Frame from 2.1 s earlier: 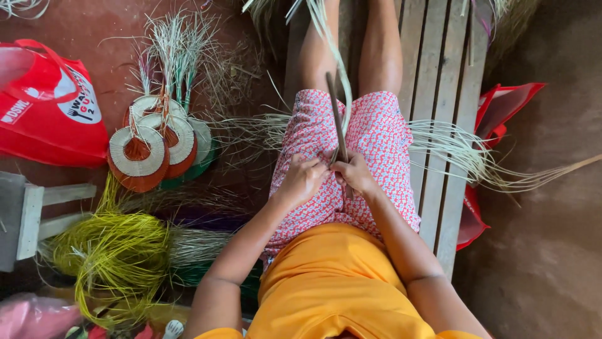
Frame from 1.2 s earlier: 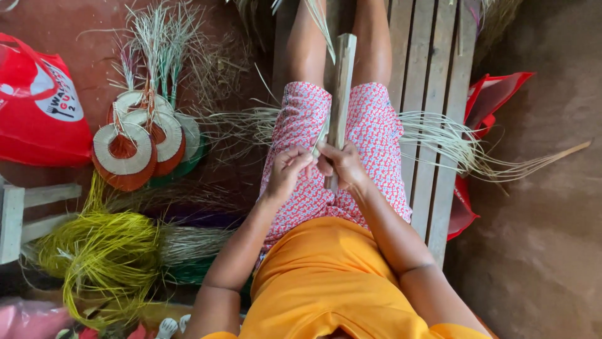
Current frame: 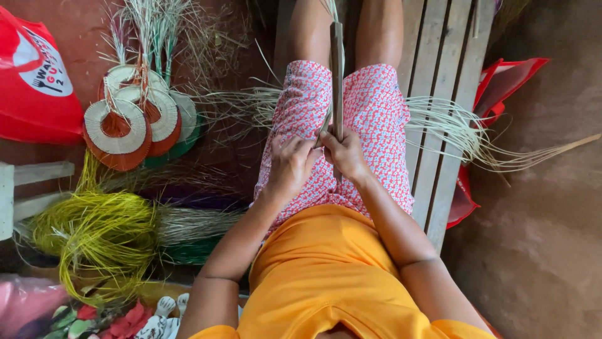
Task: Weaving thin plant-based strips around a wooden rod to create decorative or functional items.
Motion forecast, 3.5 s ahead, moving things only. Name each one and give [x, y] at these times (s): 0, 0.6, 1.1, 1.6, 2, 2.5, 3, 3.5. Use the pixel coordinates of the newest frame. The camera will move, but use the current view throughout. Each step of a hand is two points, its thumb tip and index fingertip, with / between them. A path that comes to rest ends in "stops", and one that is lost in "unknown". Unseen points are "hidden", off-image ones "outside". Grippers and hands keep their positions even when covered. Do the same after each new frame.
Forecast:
flat wooden stick: [338, 94] [335, 101] [359, 90] [349, 84] [348, 76] [352, 88] [339, 78] [358, 73]
bunch of pale plant strips: [328, 113] [325, 123] [334, 118] [316, 79] [325, 79] [338, 92] [320, 81] [334, 80]
left hand: [320, 151]/[316, 144] [315, 147]/[312, 146] [314, 127]/[320, 134] [318, 149]/[317, 159] [319, 158]/[309, 160] [305, 139]/[310, 145] [325, 168]/[310, 187] [316, 149]/[316, 146]
right hand: [324, 131]/[322, 143] [317, 138]/[318, 150] [324, 130]/[327, 136] [320, 134]/[318, 144] [316, 126]/[316, 133] [312, 135]/[319, 145] [314, 133]/[317, 146] [327, 116]/[332, 128]

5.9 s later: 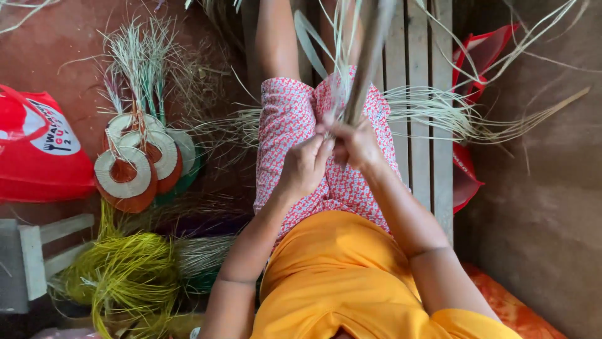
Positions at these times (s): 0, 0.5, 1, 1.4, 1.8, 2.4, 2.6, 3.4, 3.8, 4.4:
flat wooden stick: [368, 61] [423, 40] [475, 20] [432, 63] [323, 60] [273, 99] [269, 103] [420, 49] [268, 103] [425, 45]
bunch of pale plant strips: [339, 66] [356, 79] [326, 62] [323, 64] [338, 55] [316, 67] [319, 68] [322, 88] [321, 70] [304, 90]
left hand: [329, 143]/[330, 155] [216, 169]/[218, 177] [291, 130]/[289, 139] [294, 137]/[293, 150] [292, 143]/[292, 155] [301, 156]/[308, 156] [303, 156]/[308, 159] [281, 164]/[279, 176] [294, 155]/[297, 157] [254, 178]/[258, 182]

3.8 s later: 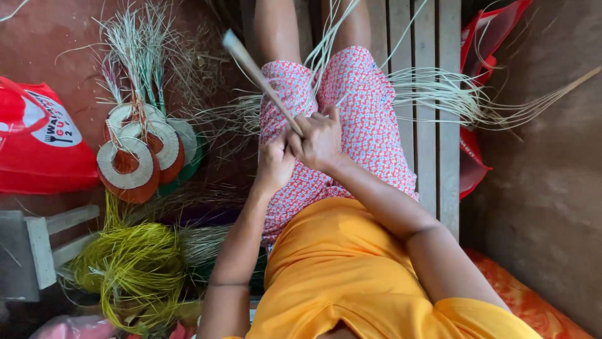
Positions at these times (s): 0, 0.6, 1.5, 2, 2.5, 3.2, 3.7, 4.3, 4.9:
flat wooden stick: [267, 89] [434, 21] [268, 79] [368, 33] [305, 70] [381, 25] [264, 91] [281, 94] [440, 12]
bunch of pale plant strips: [323, 52] [306, 73] [267, 75] stops
single pale plant strip: hidden hidden [355, 110] [339, 129] [305, 156] [305, 147] [239, 152] [350, 116] [328, 145]
left hand: [294, 142]/[297, 145] [254, 167]/[258, 171] [296, 147]/[301, 149] [288, 183]/[288, 185] [289, 171]/[289, 174] [221, 216]/[223, 222] [275, 163]/[277, 155] [306, 160]/[308, 163] [255, 195]/[254, 199]
right hand: [290, 129]/[299, 135] [418, 51]/[422, 55] [293, 123]/[301, 129] [368, 73]/[372, 80] [324, 117]/[322, 128] [372, 60]/[378, 73] [295, 131]/[302, 135] [303, 132]/[311, 137] [419, 51]/[427, 64]

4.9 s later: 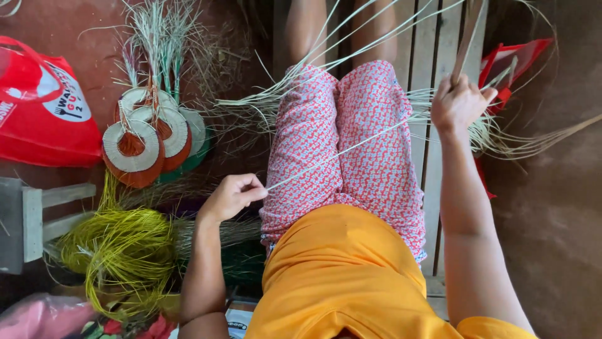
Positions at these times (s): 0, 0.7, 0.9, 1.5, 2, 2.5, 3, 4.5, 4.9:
flat wooden stick: [468, 38] [316, 71] [357, 52] [296, 99] [329, 82] [535, 59] [300, 118] [373, 96] [390, 89]
bunch of pale plant strips: [292, 77] [292, 77] [292, 77] [292, 77] [292, 77] [292, 77] [292, 77] [348, 71] [356, 85]
single pale plant strip: [343, 153] [320, 165] [317, 159] [240, 169] [335, 155] [371, 157] [367, 127] hidden hidden
left hand: [266, 193]/[264, 197] [306, 187]/[302, 192] [268, 206]/[263, 212] [293, 164]/[298, 156] [333, 170]/[332, 177] [273, 215]/[271, 218] [319, 182]/[318, 189] [307, 135]/[302, 141] [310, 145]/[305, 153]
right hand: [442, 72]/[447, 86] [330, 119]/[335, 123] [358, 101]/[367, 103] [319, 135]/[329, 137] [344, 126]/[348, 129] [506, 78]/[502, 84] [318, 156]/[328, 164] [338, 132]/[337, 145] [349, 125]/[344, 136]

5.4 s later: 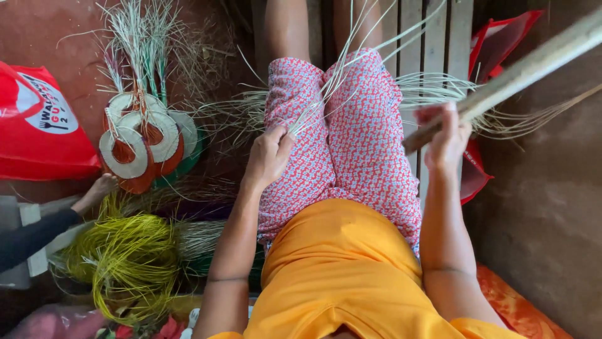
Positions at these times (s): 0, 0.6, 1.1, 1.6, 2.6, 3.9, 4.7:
flat wooden stick: [503, 85] [280, 74] [270, 88] [451, 39] [380, 31] [327, 43] [281, 87]
bunch of pale plant strips: [335, 75] [333, 53] [333, 51] [340, 85] [354, 100] [288, 72] [288, 72]
single pale plant strip: hidden hidden hidden hidden hidden [327, 149] [356, 119]
left hand: [292, 137]/[288, 146] [302, 143]/[301, 148] [304, 156]/[305, 163] [282, 160]/[285, 167] [307, 170]/[302, 180] [315, 164]/[311, 172] [307, 158]/[304, 165]
right hand: [451, 101]/[424, 109] [299, 128]/[304, 131] [301, 129]/[310, 134] [432, 65]/[431, 72] [378, 89]/[382, 94] [338, 102]/[342, 107] [300, 135]/[309, 142]

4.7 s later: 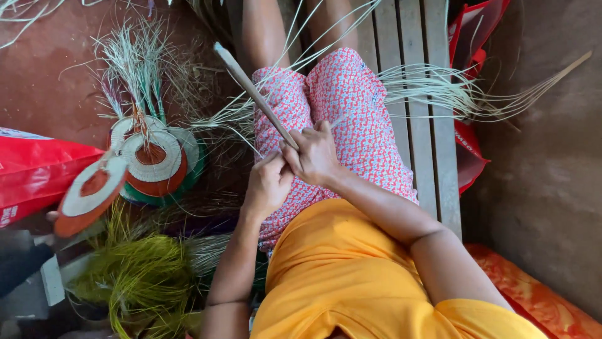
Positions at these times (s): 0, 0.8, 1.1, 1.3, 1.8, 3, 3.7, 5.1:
flat wooden stick: [259, 100] [252, 103] [285, 73] [289, 67] [260, 94] [253, 116] [374, 33] [472, 19]
single pale plant strip: [337, 122] [276, 157] [264, 164] [249, 186] [299, 196] [271, 226] [283, 156] [343, 157]
left hand: [293, 166]/[291, 173] [260, 169]/[256, 153] [235, 192]/[234, 179] [175, 196]/[129, 181] [294, 173]/[292, 166] [294, 177]/[286, 190] [202, 216]/[203, 226] [254, 228]/[256, 229]
right hand: [282, 144]/[293, 149] [292, 139]/[298, 141] [307, 121]/[316, 125] [309, 116]/[318, 121] [288, 142]/[297, 146] [288, 150]/[298, 151] [368, 65]/[375, 74] [461, 38]/[458, 49]

